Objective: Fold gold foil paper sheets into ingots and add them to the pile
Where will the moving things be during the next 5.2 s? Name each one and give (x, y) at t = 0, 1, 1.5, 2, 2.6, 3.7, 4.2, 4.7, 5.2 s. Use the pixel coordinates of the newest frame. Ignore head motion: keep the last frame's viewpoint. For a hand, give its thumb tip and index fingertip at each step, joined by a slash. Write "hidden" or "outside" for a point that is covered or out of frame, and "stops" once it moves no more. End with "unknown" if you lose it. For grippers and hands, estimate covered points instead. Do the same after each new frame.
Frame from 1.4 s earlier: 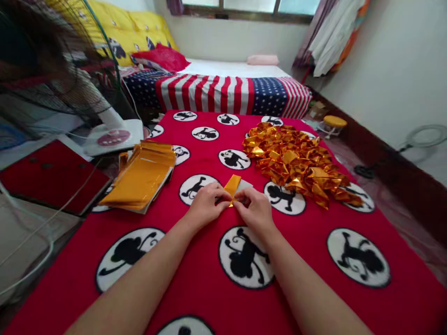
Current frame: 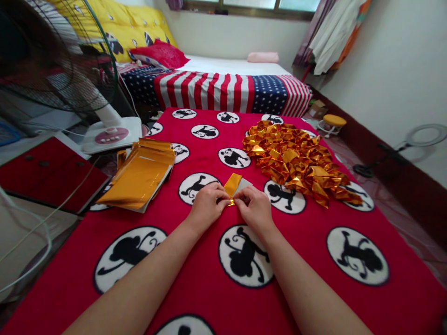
gold foil paper sheet: (236, 187) (235, 189) (235, 190) (241, 199) (246, 207) (245, 207) (247, 206) (248, 208) (229, 221)
left hand: (229, 200)/(232, 202) (229, 200)/(234, 197) (229, 200)/(234, 197) (228, 199)/(224, 191) (230, 202)/(230, 205) (224, 218)/(234, 210) (233, 210)/(234, 206) (235, 211)/(232, 207) (223, 205)/(218, 199)
right hand: (238, 199)/(235, 201) (243, 177)/(249, 177) (237, 176)/(243, 179) (252, 192)/(254, 193) (261, 202)/(258, 192) (258, 198)/(255, 196) (258, 198)/(256, 195) (259, 198)/(258, 198) (248, 214)/(245, 212)

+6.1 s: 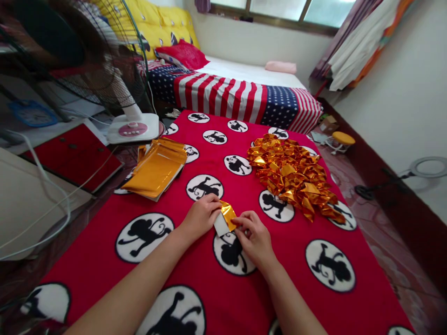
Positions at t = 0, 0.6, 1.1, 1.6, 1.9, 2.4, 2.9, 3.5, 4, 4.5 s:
left hand: (221, 209)/(226, 210) (227, 221)/(227, 207) (227, 222)/(227, 208) (227, 224)/(228, 208) (230, 225)/(237, 214) (228, 229)/(238, 217) stops

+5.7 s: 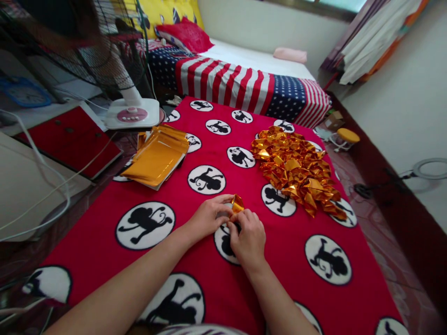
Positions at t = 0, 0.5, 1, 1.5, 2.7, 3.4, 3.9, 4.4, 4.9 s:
gold foil paper sheet: (235, 208) (232, 211) (232, 208) (232, 207) (233, 205) (232, 205) (233, 205) (233, 195) (230, 192)
left hand: (226, 218)/(236, 219) (219, 214)/(237, 215) (225, 216)/(228, 218) (227, 216)/(228, 219) (225, 213)/(226, 212) (223, 209)/(228, 213) (230, 212)/(226, 211) (233, 201)/(229, 203) (222, 193)/(224, 185)
right hand: (230, 221)/(232, 223) (224, 226)/(232, 223) (234, 224)/(233, 218) (234, 220)/(234, 219) (234, 220)/(234, 219) (229, 219)/(234, 218) (230, 219)/(234, 218) (239, 203)/(239, 201) (239, 200)/(235, 201)

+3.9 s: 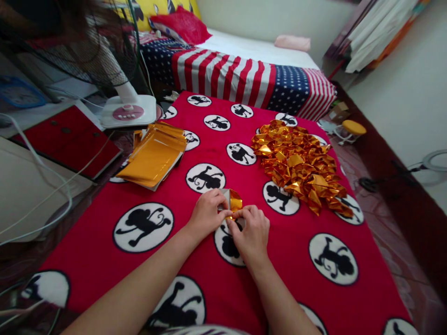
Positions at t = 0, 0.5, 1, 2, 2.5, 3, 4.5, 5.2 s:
gold foil paper sheet: (233, 204) (233, 194) (230, 191) (236, 188) (237, 188) (236, 189) (239, 184) (238, 184)
left hand: (230, 212)/(226, 211) (233, 200)/(229, 202) (222, 192)/(223, 183) (227, 185)/(231, 187) (229, 185)/(232, 189) (227, 193)/(235, 193) (232, 179)/(232, 179) (231, 177)/(231, 177)
right hand: (230, 219)/(235, 217) (239, 202)/(240, 200) (239, 199)/(235, 200) (246, 194)/(240, 194) (243, 196)/(240, 195) (243, 196)/(239, 196) (248, 188)/(249, 194) (248, 188)/(248, 193)

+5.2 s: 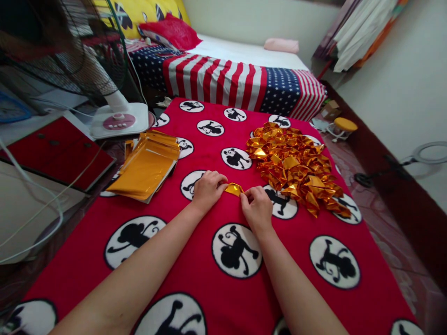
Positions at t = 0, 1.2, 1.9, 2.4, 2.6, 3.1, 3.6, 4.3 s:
left hand: (227, 184)/(226, 184) (233, 198)/(231, 196) (232, 195)/(229, 192) (230, 194)/(229, 190) (230, 192)/(227, 193) (234, 196)/(228, 200) (228, 193)/(222, 203) (232, 199)/(229, 184)
right hand: (244, 194)/(245, 199) (234, 197)/(232, 199) (235, 196)/(234, 206) (241, 193)/(238, 203) (240, 193)/(237, 203) (238, 195)/(237, 203) (242, 193)/(241, 204) (235, 196)/(236, 188)

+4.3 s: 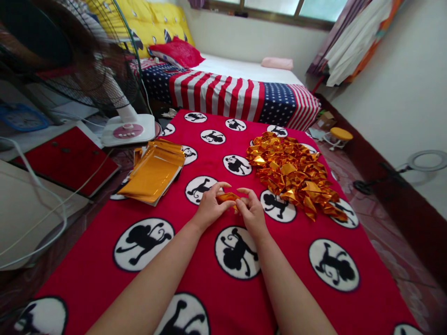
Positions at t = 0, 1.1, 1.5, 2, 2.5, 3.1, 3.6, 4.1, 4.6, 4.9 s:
left hand: (234, 202)/(231, 188) (232, 197)/(232, 189) (225, 195)/(232, 188) (225, 198)/(232, 193) (222, 196)/(219, 201) (220, 202)/(218, 208) (220, 203)/(218, 210) (220, 203)/(219, 212) (224, 199)/(220, 212) (224, 200)/(220, 213)
right hand: (237, 200)/(237, 192) (238, 200)/(238, 192) (237, 199)/(237, 192) (241, 199)/(238, 198) (244, 199)/(241, 199) (244, 204)/(243, 213) (244, 206)/(245, 216) (242, 207)/(247, 215) (237, 205)/(243, 217) (238, 204)/(241, 215)

